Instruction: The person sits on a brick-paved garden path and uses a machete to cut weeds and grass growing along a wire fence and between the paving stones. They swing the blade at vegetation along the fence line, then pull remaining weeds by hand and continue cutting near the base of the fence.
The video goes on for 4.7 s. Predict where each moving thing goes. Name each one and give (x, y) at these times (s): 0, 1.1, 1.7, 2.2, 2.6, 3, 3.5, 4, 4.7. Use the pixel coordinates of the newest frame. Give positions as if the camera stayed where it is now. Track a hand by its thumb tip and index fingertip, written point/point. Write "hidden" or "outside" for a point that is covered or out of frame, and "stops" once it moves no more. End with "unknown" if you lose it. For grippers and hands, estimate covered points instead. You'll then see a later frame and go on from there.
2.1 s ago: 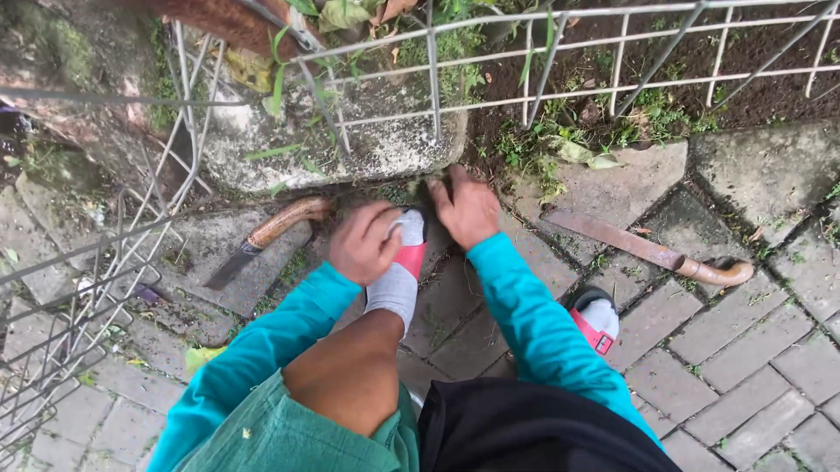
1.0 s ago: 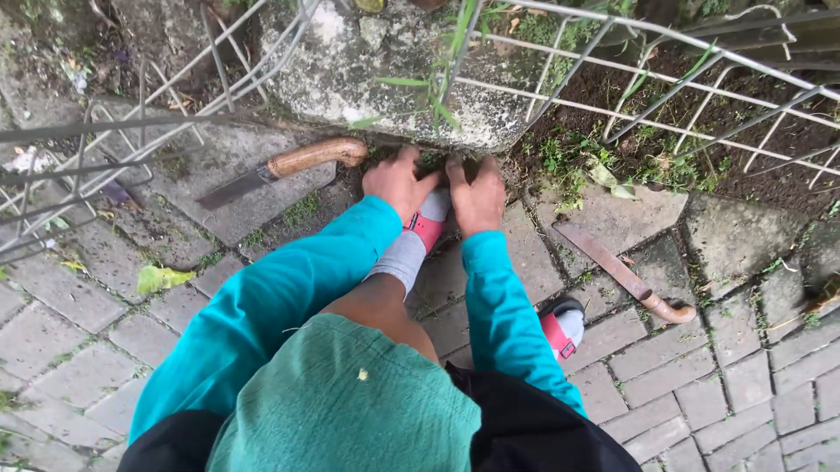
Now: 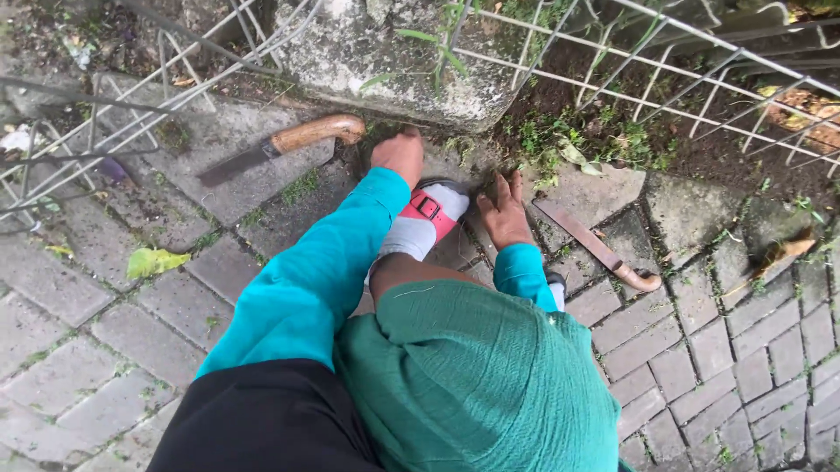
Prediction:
left hand: (410, 149)/(406, 147) (403, 138)/(373, 126) (415, 128)/(393, 129) (368, 141)/(359, 130) (398, 160)/(379, 150) (376, 144)/(367, 138) (312, 78)/(305, 48) (321, 81)/(308, 58) (323, 107)/(324, 100)
right hand: (482, 197)/(498, 171) (486, 201)/(497, 173) (488, 203)/(496, 172) (491, 205)/(498, 174) (492, 204)/(499, 175) (492, 203)/(501, 174) (498, 202)/(506, 173) stops

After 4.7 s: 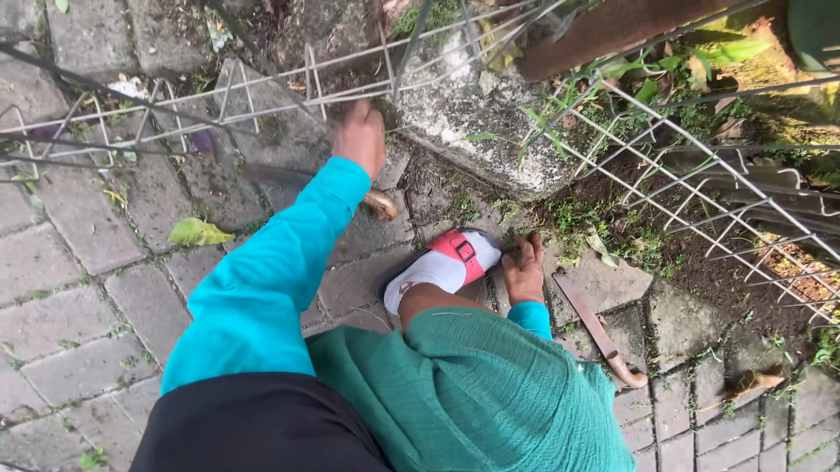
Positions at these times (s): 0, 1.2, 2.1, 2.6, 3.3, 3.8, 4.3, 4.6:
short dark-bladed machete with wooden handle: (307, 180) (307, 180) (307, 180) (307, 180) (307, 180) (307, 180) (307, 180) (290, 197)
left hand: (374, 134)/(377, 128) (444, 211)/(434, 209) (451, 202)/(470, 181) (443, 208)/(451, 199) (449, 191)/(426, 180) (429, 189)/(420, 189) (422, 196)/(408, 196) (422, 197)/(409, 196)
right hand: (505, 258)/(516, 236) (510, 256)/(537, 240) (511, 257)/(538, 244) (510, 259)/(537, 246) (510, 260)/(537, 247) (514, 261)/(543, 246) (337, 208)/(318, 180) (329, 214)/(326, 191)

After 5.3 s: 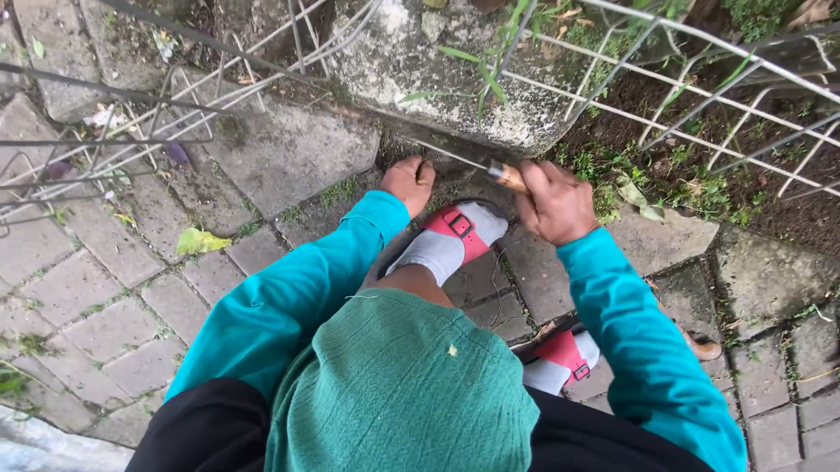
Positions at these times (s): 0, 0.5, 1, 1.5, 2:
short dark-bladed machete with wooden handle: (496, 170) (492, 170) (517, 189) (551, 194) (555, 193)
left hand: (427, 164)/(419, 165) (420, 164)/(417, 173) (431, 194)/(421, 191) (440, 150)/(431, 153) (453, 204)/(446, 202)
right hand: (521, 185)/(524, 168) (516, 192)/(524, 181) (535, 200)/(545, 195) (560, 215)/(571, 201) (580, 211)/(588, 204)

